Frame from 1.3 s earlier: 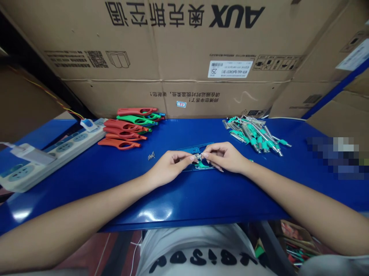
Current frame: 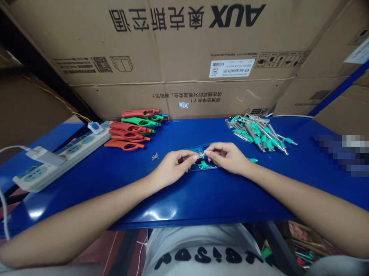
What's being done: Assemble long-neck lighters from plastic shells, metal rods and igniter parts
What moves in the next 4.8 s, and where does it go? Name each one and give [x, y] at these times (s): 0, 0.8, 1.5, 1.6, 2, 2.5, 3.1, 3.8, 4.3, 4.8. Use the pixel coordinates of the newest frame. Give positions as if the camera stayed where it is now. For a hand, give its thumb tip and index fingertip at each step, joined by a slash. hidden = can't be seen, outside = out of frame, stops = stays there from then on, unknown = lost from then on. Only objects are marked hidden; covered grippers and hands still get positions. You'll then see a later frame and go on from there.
left hand: [200, 157]/[201, 159] [195, 168]/[194, 167] [193, 170]/[194, 169] [194, 171]/[193, 170] [194, 171]/[193, 170] [194, 171]/[193, 170] [194, 171]/[193, 171] [194, 171]/[192, 171] [195, 173]/[194, 173] [193, 171]/[195, 172]
right hand: [204, 153]/[207, 158] [212, 140]/[207, 138] [210, 143]/[207, 139] [207, 154]/[205, 151] [206, 167]/[202, 168] [206, 167]/[202, 168] [206, 167]/[203, 168] [204, 172]/[201, 165] stops

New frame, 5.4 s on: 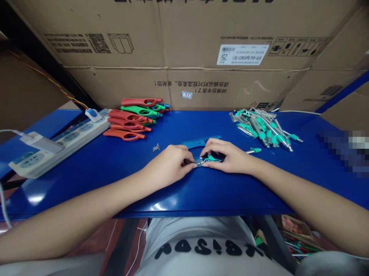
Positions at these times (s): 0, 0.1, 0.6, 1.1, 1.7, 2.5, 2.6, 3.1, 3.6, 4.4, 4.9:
left hand: [194, 165]/[196, 165] [194, 165]/[195, 166] [196, 164]/[198, 164] [194, 166]/[195, 166] [193, 165]/[194, 166] [201, 173]/[211, 163] [200, 171]/[212, 163] [199, 167]/[211, 163] [199, 166]/[210, 163] [198, 166]/[209, 162] [196, 167]/[206, 162]
right hand: [205, 165]/[201, 158] [204, 165]/[202, 158] [205, 167]/[201, 157] [209, 166]/[203, 160] [214, 176]/[198, 163] [217, 161]/[215, 161] [217, 160]/[215, 161] [218, 164]/[218, 161] [219, 161]/[218, 163] [216, 161]/[214, 164] [215, 160]/[211, 160]

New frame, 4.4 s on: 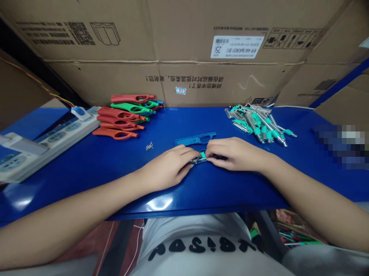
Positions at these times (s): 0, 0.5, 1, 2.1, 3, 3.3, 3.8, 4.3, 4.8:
left hand: [192, 165]/[204, 160] [191, 165]/[200, 160] [192, 165]/[200, 159] [193, 165]/[206, 161] [194, 165]/[205, 161] [193, 165]/[206, 161] [195, 166]/[197, 157] [192, 160]/[192, 160] [190, 161]/[191, 161]

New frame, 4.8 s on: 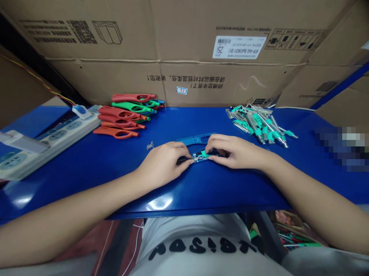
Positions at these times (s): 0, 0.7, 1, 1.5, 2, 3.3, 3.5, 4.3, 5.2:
blue lighter body with metal rod and igniter: [199, 157] [201, 157] [201, 156] [202, 156] [203, 155] [199, 158] [199, 158] [199, 147] [198, 148]
blue plastic shell cover half: [195, 140] [195, 140] [195, 140] [195, 139] [202, 136] [199, 155] [199, 155] [199, 145] [198, 146]
left hand: [191, 160]/[192, 161] [189, 161]/[192, 160] [189, 161]/[191, 159] [189, 160]/[190, 160] [187, 147]/[192, 133] [188, 162]/[191, 154] [188, 163]/[190, 155] [188, 150]/[183, 148] [196, 155]/[193, 150]
right hand: [212, 158]/[207, 156] [219, 138]/[212, 137] [217, 149]/[217, 146] [216, 145]/[211, 143] [215, 130]/[219, 128] [209, 162]/[203, 152] [208, 163]/[202, 152] [210, 152]/[211, 148] [211, 150]/[204, 145]

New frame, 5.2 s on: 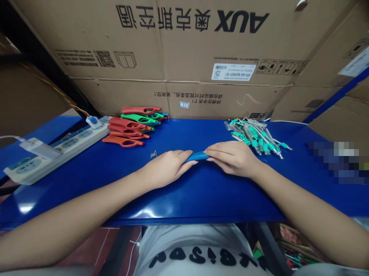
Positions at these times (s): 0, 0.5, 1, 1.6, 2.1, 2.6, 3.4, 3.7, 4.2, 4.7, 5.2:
blue lighter body with metal rod and igniter: [198, 157] [197, 160] [199, 159] [197, 161] [187, 149] [192, 156] [195, 163] [195, 162] [196, 161] [198, 151] [198, 156]
blue plastic shell cover half: [198, 156] [197, 158] [199, 158] [197, 159] [188, 148] [192, 156] [195, 162] [195, 161] [196, 160] [196, 149] [196, 154]
left hand: [196, 163]/[194, 159] [196, 164]/[190, 163] [195, 166]/[193, 160] [194, 166]/[192, 162] [183, 154]/[183, 150] [190, 161]/[189, 158] [196, 168]/[193, 171] [193, 167]/[193, 166] [192, 166]/[193, 161] [186, 156]/[188, 146] [188, 161]/[189, 151]
right hand: [211, 160]/[204, 155] [204, 160]/[201, 156] [208, 157]/[209, 157] [203, 160]/[205, 159] [226, 144]/[225, 141] [209, 158]/[206, 154] [208, 163]/[206, 160] [207, 162]/[205, 160] [205, 162]/[206, 161] [216, 149]/[218, 149] [216, 155]/[224, 157]

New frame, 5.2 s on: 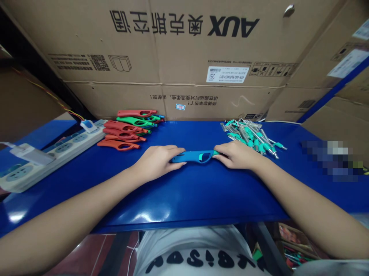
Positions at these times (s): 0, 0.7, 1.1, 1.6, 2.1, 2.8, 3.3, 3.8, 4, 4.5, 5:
blue lighter body with metal rod and igniter: [195, 158] [198, 161] [198, 161] [200, 162] [203, 162] [201, 175] [202, 178] [201, 177] [202, 175] [209, 171] [209, 171]
blue plastic shell cover half: [193, 156] [196, 161] [195, 161] [198, 161] [200, 162] [202, 174] [202, 177] [200, 177] [200, 174] [206, 171] [206, 171]
black and yellow screwdriver: hidden [362, 166] [362, 166] [364, 160] [294, 154] [187, 145] [174, 155] [174, 151] [181, 146] [218, 129] [215, 134]
small metal screw: hidden hidden hidden hidden hidden hidden hidden [149, 155] [154, 152] [189, 142] [188, 147]
left hand: [185, 163]/[185, 153] [187, 167]/[187, 158] [187, 166]/[187, 160] [189, 168]/[188, 161] [193, 167]/[191, 162] [194, 184]/[202, 172] [196, 186]/[201, 174] [195, 187]/[200, 177] [195, 184]/[200, 174] [186, 146]/[192, 146] [188, 148]/[189, 147]
right hand: [213, 156]/[220, 158] [250, 125]/[244, 113] [277, 117]/[275, 113] [347, 147]/[363, 148] unknown

